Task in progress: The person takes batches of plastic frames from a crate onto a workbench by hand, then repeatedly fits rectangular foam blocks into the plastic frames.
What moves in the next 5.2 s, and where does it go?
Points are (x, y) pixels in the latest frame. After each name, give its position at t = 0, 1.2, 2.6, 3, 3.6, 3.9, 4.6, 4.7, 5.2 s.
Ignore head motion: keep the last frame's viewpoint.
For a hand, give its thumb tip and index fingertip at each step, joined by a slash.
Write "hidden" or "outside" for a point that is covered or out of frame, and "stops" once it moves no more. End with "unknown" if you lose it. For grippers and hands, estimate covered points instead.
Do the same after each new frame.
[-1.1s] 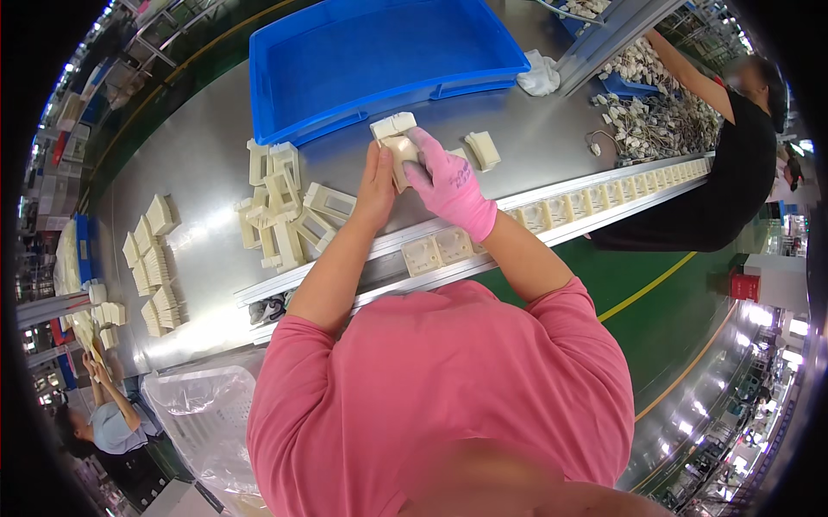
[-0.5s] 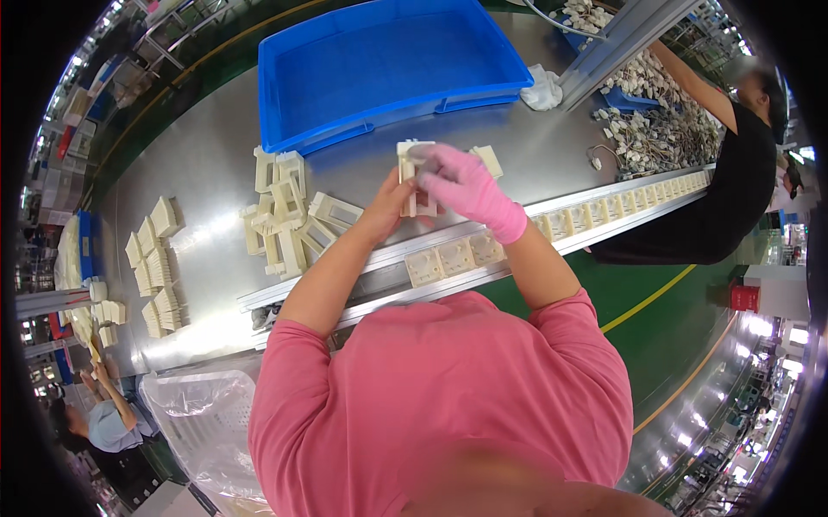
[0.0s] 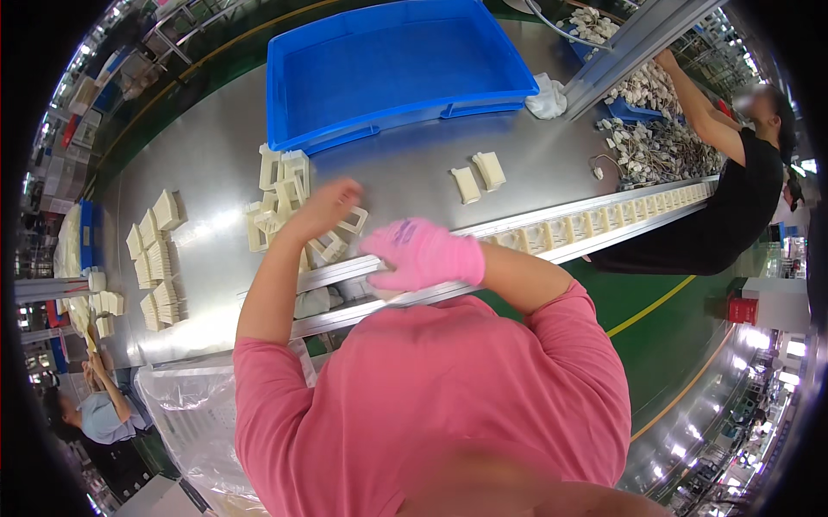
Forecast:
cream plastic frame: (349, 220) (381, 174) (369, 242) (348, 291) (364, 287) stops
cream plastic frame: (329, 246) (329, 246) (329, 246) (329, 246) (326, 247) (346, 180) (362, 174) stops
rectangular foam block: (466, 184) (464, 179) (367, 229) hidden hidden hidden hidden hidden hidden
rectangular foam block: hidden hidden (456, 186) (456, 186) (460, 177) (450, 178) (371, 182) stops
left hand: (355, 204)/(356, 191) (379, 157)/(386, 163) (380, 233)/(396, 236) (332, 269)/(335, 249) (323, 228)/(331, 223) (335, 185)/(333, 173) (353, 174)/(368, 163) stops
right hand: (380, 281)/(375, 255) (458, 173)/(465, 154) (398, 228)/(372, 197) (348, 285)/(354, 259) (457, 187)/(462, 170) (440, 187)/(451, 178) (384, 192)/(388, 158) stops

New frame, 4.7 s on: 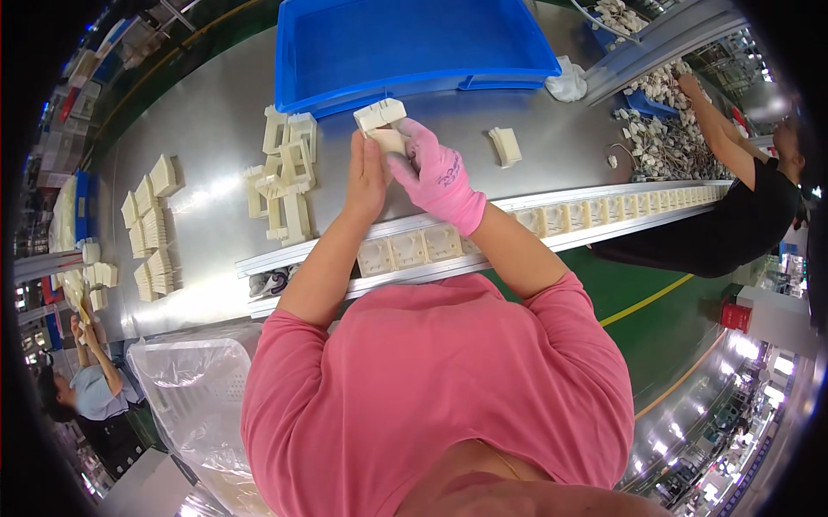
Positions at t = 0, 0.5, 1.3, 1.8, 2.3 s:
cream plastic frame: (382, 132) (384, 130) (386, 141) (358, 254) hidden
left hand: (371, 139)/(385, 128) (368, 138)/(385, 122) (384, 139)/(391, 126) (354, 243)/(369, 222) (290, 243)/(293, 232)
right hand: (396, 161)/(405, 124) (398, 156)/(404, 119) (397, 168)/(386, 131) (362, 241)/(344, 216) (297, 267)/(298, 243)

